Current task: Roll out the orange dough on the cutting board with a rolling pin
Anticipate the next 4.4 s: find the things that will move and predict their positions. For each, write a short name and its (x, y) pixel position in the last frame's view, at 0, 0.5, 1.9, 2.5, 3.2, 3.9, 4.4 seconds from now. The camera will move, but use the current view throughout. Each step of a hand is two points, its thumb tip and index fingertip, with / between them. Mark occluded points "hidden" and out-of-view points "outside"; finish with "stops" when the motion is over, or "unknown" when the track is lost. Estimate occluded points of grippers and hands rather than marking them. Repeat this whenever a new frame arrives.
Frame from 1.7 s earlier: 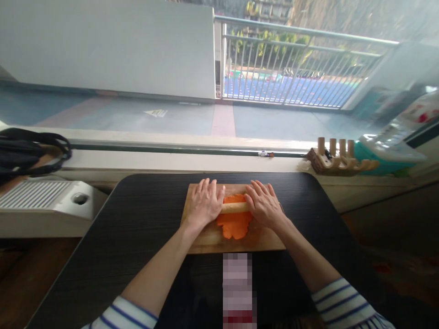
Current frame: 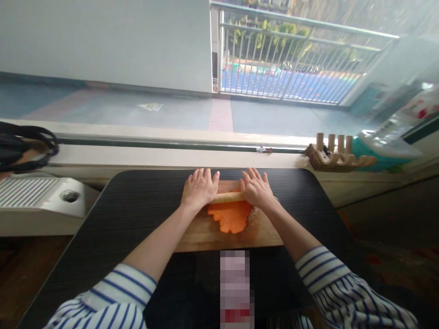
wooden rolling pin: (229, 197) (230, 203) (229, 202) (228, 207) (236, 214) (234, 210) (234, 210)
left hand: (217, 174)/(210, 173) (220, 184)/(212, 176) (220, 180)/(215, 178) (202, 213)/(201, 203) (206, 218)/(211, 208) (213, 205)/(206, 212) (210, 198)/(209, 187)
right hand: (242, 180)/(242, 173) (243, 189)/(244, 179) (241, 188)/(241, 181) (254, 206)/(253, 197) (266, 217)/(264, 208) (260, 203)/(260, 208) (258, 195)/(253, 192)

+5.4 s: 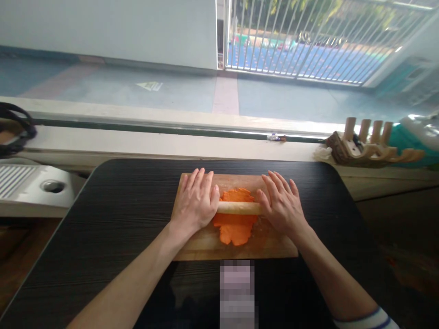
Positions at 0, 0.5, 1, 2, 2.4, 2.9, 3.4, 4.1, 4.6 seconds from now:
wooden rolling pin: (237, 208) (237, 204) (237, 205) (238, 211) (235, 208) (233, 201) (233, 201) (237, 206) (230, 197)
left hand: (215, 189)/(211, 174) (217, 183)/(212, 170) (218, 183)/(212, 169) (219, 198)/(212, 181) (217, 201)/(210, 186) (213, 194)/(208, 181) (213, 195)/(207, 182) (219, 201)/(212, 184) (211, 190)/(206, 178)
right hand: (261, 193)/(261, 179) (262, 185)/(261, 174) (261, 189)/(260, 176) (261, 198)/(256, 189) (252, 179)/(247, 170) (245, 171)/(240, 162) (243, 169)/(239, 160) (253, 177)/(248, 169) (237, 165)/(235, 157)

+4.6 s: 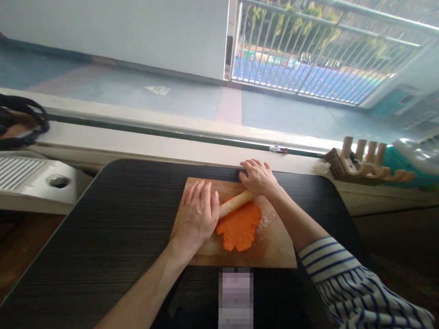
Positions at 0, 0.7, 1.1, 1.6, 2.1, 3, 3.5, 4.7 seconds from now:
wooden rolling pin: (233, 204) (235, 204) (240, 209) (243, 214) (245, 222) (243, 239) (243, 247) (240, 233)
left hand: (217, 196)/(212, 184) (220, 198)/(214, 182) (226, 205)/(218, 188) (230, 210)/(223, 189) (230, 217)/(225, 196) (223, 237)/(225, 214) (219, 253)/(222, 226) (212, 244)/(217, 229)
right hand: (241, 173)/(239, 166) (250, 176)/(245, 169) (258, 186)/(253, 177) (265, 199)/(264, 187) (268, 216)/(270, 201) (270, 251)/(269, 229) (269, 267)/(267, 242) (270, 235)/(259, 227)

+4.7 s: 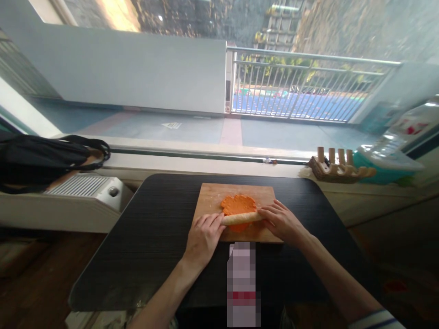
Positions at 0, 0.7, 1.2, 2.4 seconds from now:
left hand: (222, 226)/(224, 215) (227, 212)/(223, 206) (227, 207)/(223, 197) (230, 215)/(227, 201)
right hand: (264, 219)/(256, 214) (256, 205)/(252, 199) (254, 201)/(251, 193) (257, 212)/(255, 197)

